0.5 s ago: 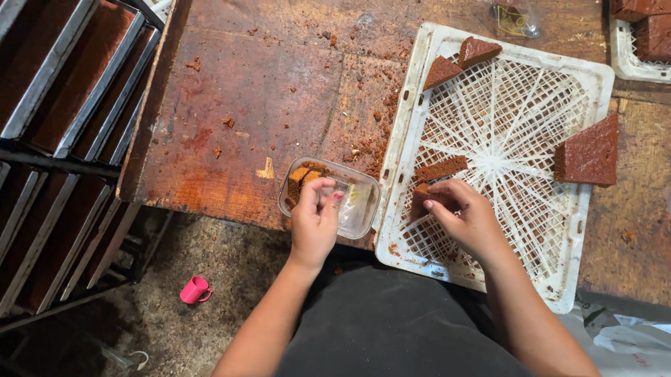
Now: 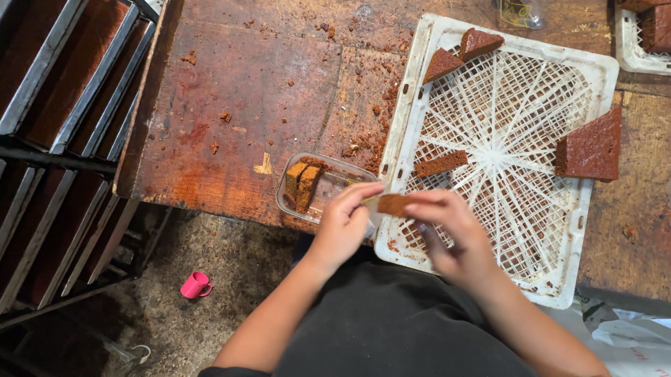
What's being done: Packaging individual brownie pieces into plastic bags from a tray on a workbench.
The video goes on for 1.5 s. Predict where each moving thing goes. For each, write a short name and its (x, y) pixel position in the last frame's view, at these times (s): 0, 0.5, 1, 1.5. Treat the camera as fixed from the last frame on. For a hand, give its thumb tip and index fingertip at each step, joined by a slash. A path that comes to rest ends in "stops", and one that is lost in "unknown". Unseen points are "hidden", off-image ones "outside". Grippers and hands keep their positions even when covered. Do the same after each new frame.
small brownie piece: (396, 205) (489, 23) hidden hidden
long brownie slice: (440, 163) (440, 163) (435, 169) (445, 150)
small clear plastic bag: hidden (333, 199) (334, 201) (346, 207)
left hand: (362, 207)/(383, 187) (383, 227)/(375, 199) (362, 213)/(360, 205) (373, 214)/(371, 208)
right hand: (417, 219)/(403, 203) (488, 181)/(491, 139) (451, 154)/(448, 159) (461, 169)/(461, 146)

